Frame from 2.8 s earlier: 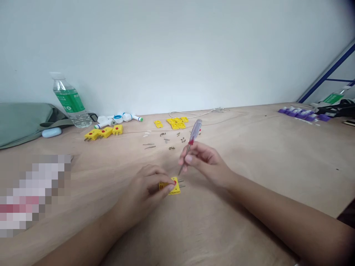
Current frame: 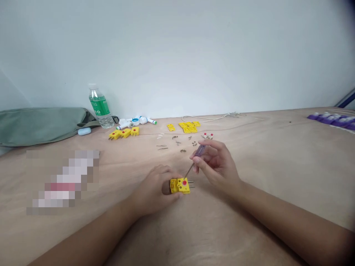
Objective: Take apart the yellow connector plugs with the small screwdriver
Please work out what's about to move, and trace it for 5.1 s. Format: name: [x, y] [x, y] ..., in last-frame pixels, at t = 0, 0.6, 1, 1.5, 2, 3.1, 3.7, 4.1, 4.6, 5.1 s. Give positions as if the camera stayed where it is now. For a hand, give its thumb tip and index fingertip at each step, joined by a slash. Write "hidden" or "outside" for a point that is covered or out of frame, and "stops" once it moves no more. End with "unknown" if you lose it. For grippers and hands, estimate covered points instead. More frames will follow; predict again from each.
small purple-handled screwdriver: [196, 159] [188, 158] [184, 157] [187, 161] [189, 157] [191, 159] [194, 161] [187, 158] [188, 162] [191, 164]
right hand: [196, 161]/[199, 144] [184, 155]/[191, 149] [178, 160]/[191, 159] [181, 166]/[187, 154] [190, 151]/[179, 147] [188, 161]/[198, 154] [186, 168]/[193, 163] [187, 164]/[179, 161] [185, 172]/[191, 173] [186, 176]/[185, 168]

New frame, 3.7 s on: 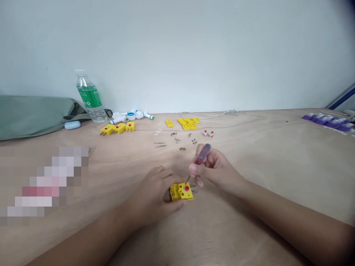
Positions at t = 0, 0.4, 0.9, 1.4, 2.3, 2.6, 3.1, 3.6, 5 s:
small purple-handled screwdriver: [199, 162] [190, 159] [191, 163] [195, 165] [194, 153] [199, 150] [213, 136] [235, 134] [225, 136]
left hand: [184, 203]/[188, 186] [184, 202]/[190, 187] [184, 202]/[190, 187] [185, 202]/[186, 189] [184, 203]/[188, 189] [184, 191]/[187, 181] [176, 177]/[178, 180] [171, 172]/[172, 172] [181, 167]/[186, 160]
right hand: [190, 171]/[196, 164] [191, 165]/[181, 162] [188, 174]/[194, 175] [189, 179]/[187, 169] [193, 164]/[186, 168] [195, 161]/[193, 159] [210, 144]/[209, 137] [235, 140]/[232, 140] [224, 142]/[222, 136]

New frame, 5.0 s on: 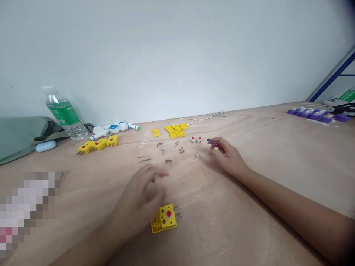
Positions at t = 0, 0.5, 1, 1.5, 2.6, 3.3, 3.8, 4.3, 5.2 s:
small purple-handled screwdriver: [211, 143] [189, 161] [172, 184] [183, 187] [176, 205] [178, 191] [159, 128] [164, 146] [181, 204]
yellow connector plug body: [164, 219] [163, 216] [163, 216] [160, 218] [156, 207] [154, 203] [152, 199] [153, 201] [156, 215]
yellow plug cover plate: [168, 216] [168, 215] [167, 213] [166, 215] [161, 205] [160, 194] [152, 132] [148, 134] [148, 134]
thin metal plug pin: [179, 216] [179, 216] [178, 212] [176, 216] hidden hidden hidden hidden [170, 216]
left hand: [163, 186]/[168, 178] [163, 228]/[169, 209] [167, 228]/[166, 208] [163, 231]/[164, 212] [156, 216]/[157, 200] [155, 212]/[155, 199] [154, 210]/[154, 193] [153, 212]/[155, 194] [150, 226]/[163, 214]
right hand: [211, 149]/[208, 143] [189, 157]/[184, 149] [178, 185]/[177, 178] [185, 189]/[194, 168] [168, 213]/[155, 201] [168, 203]/[157, 188] [154, 129]/[153, 129] [140, 133]/[141, 125] [176, 210]/[168, 213]

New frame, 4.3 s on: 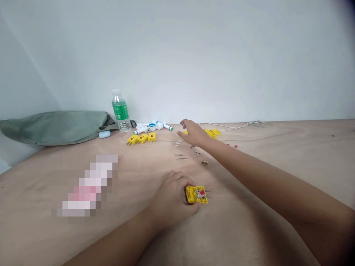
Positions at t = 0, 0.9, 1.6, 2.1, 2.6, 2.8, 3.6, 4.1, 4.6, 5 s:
small purple-handled screwdriver: [203, 148] [227, 204] [233, 201] [211, 151] [191, 151] [208, 157] [224, 198] [216, 192] [220, 191] [224, 192]
yellow connector plug body: [197, 195] [202, 208] [200, 208] [199, 205] [200, 205] [202, 206] [194, 191] [193, 188] [197, 192] [196, 194]
thin metal plug pin: hidden [216, 213] [208, 194] [197, 153] [181, 156] stops
left hand: [197, 205]/[197, 190] [197, 216]/[209, 208] [198, 218]/[208, 209] [195, 214]/[209, 201] [194, 213]/[210, 201] [194, 214]/[213, 203] [191, 194]/[202, 190] [200, 196]/[195, 181] [199, 203]/[196, 186] [199, 202]/[198, 188]
right hand: [180, 133]/[181, 126] [221, 209]/[213, 210] [221, 200]/[212, 198] [202, 154]/[200, 154] [185, 154]/[183, 154] [201, 161]/[195, 162] [216, 206]/[209, 197] [209, 192]/[200, 188] [213, 190]/[204, 188] [215, 191]/[206, 189]

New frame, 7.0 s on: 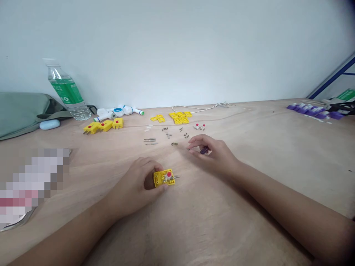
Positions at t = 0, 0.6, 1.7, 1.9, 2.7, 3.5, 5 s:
small purple-handled screwdriver: [205, 151] [197, 129] [191, 176] [196, 170] [177, 132] [186, 188] [174, 184]
yellow connector plug body: [164, 178] [164, 178] [165, 180] [164, 180] [164, 179] [165, 182] [167, 186]
metal plug pin with terminal: [177, 177] [177, 176] [176, 175] [176, 170] [168, 136] stops
left hand: [166, 184]/[165, 175] [164, 185]/[165, 176] [163, 186]/[175, 179] [164, 185]/[174, 177] [162, 186]/[168, 172] [162, 191]/[164, 175] [165, 192]/[170, 190]
right hand: [194, 150]/[191, 143] [191, 132]/[191, 133] [182, 174]/[175, 175] [183, 169]/[178, 169] [172, 135]/[169, 134] [177, 186]/[167, 185] [176, 184]/[171, 194]

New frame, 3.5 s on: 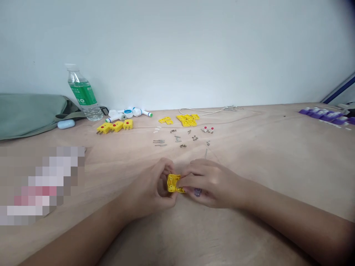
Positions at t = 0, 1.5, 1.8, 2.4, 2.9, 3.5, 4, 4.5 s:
small purple-handled screwdriver: [199, 191] [186, 186] [186, 187] [185, 185] [190, 185] [191, 190] [190, 190] [194, 187]
left hand: [173, 193]/[176, 176] [176, 193]/[181, 192] [175, 192]/[180, 192] [175, 194]/[180, 192] [178, 194]/[179, 190] [178, 193]/[178, 189] [177, 194]/[177, 188] [179, 194]/[177, 186]
right hand: [189, 188]/[179, 187] [188, 187]/[183, 196] [186, 183]/[184, 195] [188, 183]/[191, 195] [188, 187]/[186, 195] [185, 185]/[176, 187] [185, 183]/[177, 185] [185, 189]/[179, 189]

